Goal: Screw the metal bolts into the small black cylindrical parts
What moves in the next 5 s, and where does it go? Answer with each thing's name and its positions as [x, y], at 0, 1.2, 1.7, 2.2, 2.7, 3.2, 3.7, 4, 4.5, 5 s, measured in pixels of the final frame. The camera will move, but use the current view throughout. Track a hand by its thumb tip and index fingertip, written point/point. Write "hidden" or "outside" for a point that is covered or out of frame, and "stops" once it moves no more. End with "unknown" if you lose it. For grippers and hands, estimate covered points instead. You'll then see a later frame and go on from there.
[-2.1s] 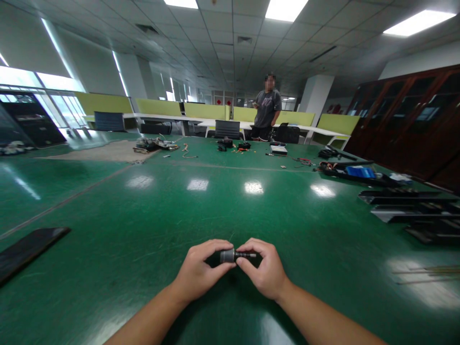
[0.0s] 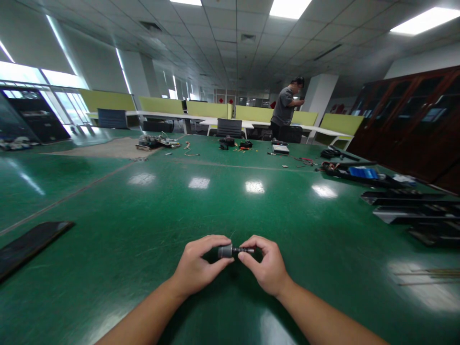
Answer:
grey-black cylindrical part with shaft: [226, 251] [224, 249] [223, 247] [222, 247] [221, 246] [221, 246] [221, 245] stops
small coiled metal piece: [244, 250] [247, 248] [249, 246] stops
left hand: [230, 259]/[230, 244] [228, 256]/[228, 242] [227, 255]/[227, 240] [226, 253]/[226, 239] [226, 253]/[226, 239] [226, 253]/[226, 239] [226, 251]/[225, 238] [226, 251]/[226, 237] [226, 251]/[225, 238] [224, 248]/[223, 235]
right hand: [242, 253]/[242, 253] [245, 250]/[245, 251] [246, 247]/[246, 248] stops

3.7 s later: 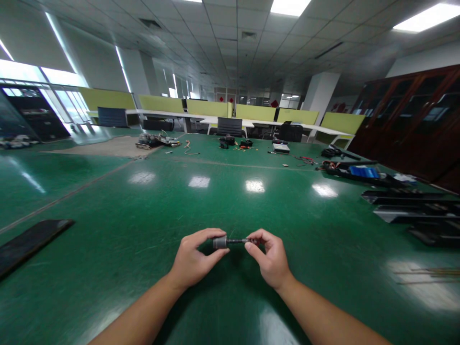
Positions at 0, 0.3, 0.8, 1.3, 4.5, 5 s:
grey-black cylindrical part with shaft: hidden hidden hidden hidden outside [59, 274]
right hand: [248, 243]/[248, 243] [248, 243]/[248, 242] [248, 243]/[248, 243] [248, 244]/[248, 244] [232, 286]/[221, 279] [232, 289]/[221, 280]

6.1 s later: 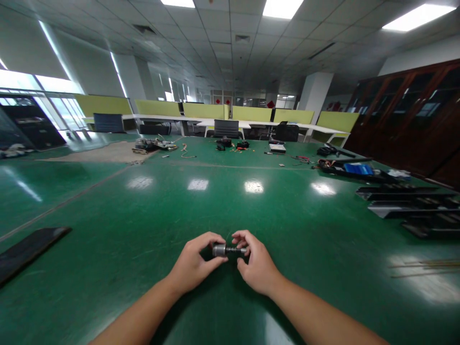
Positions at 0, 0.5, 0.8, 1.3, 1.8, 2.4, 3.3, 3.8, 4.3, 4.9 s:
right hand: [243, 261]/[234, 239] [234, 258]/[230, 247] [233, 258]/[229, 249] [231, 256]/[228, 252] [232, 256]/[230, 254] [232, 256]/[230, 255] [231, 255]/[231, 254] [233, 253]/[233, 253] [234, 253]/[233, 251] [235, 251]/[235, 250]

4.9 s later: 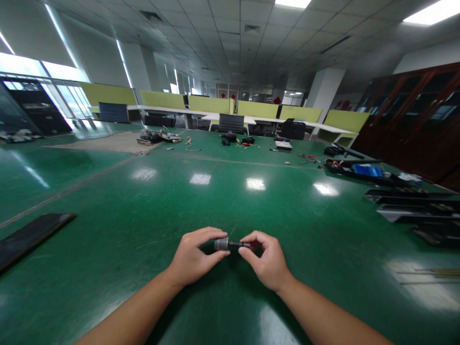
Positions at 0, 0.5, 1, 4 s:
left hand: [227, 251]/[228, 237] [226, 251]/[227, 236] [226, 249]/[226, 234] [217, 285]/[223, 256]
right hand: [243, 248]/[242, 246] [243, 247]/[243, 246] [244, 244]/[244, 245] [239, 270]/[236, 270]

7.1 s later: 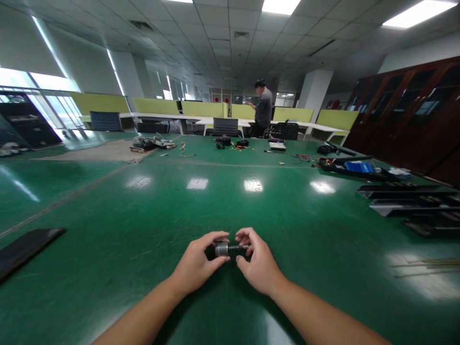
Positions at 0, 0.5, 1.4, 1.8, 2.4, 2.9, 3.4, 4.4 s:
left hand: [227, 257]/[229, 238] [226, 256]/[227, 243] [226, 260]/[229, 246] [226, 262]/[228, 247] [225, 261]/[227, 246] stops
right hand: [242, 259]/[237, 238] [235, 256]/[232, 248] [233, 256]/[232, 253] [232, 256]/[232, 255] [232, 256]/[232, 256] [233, 256]/[233, 255] stops

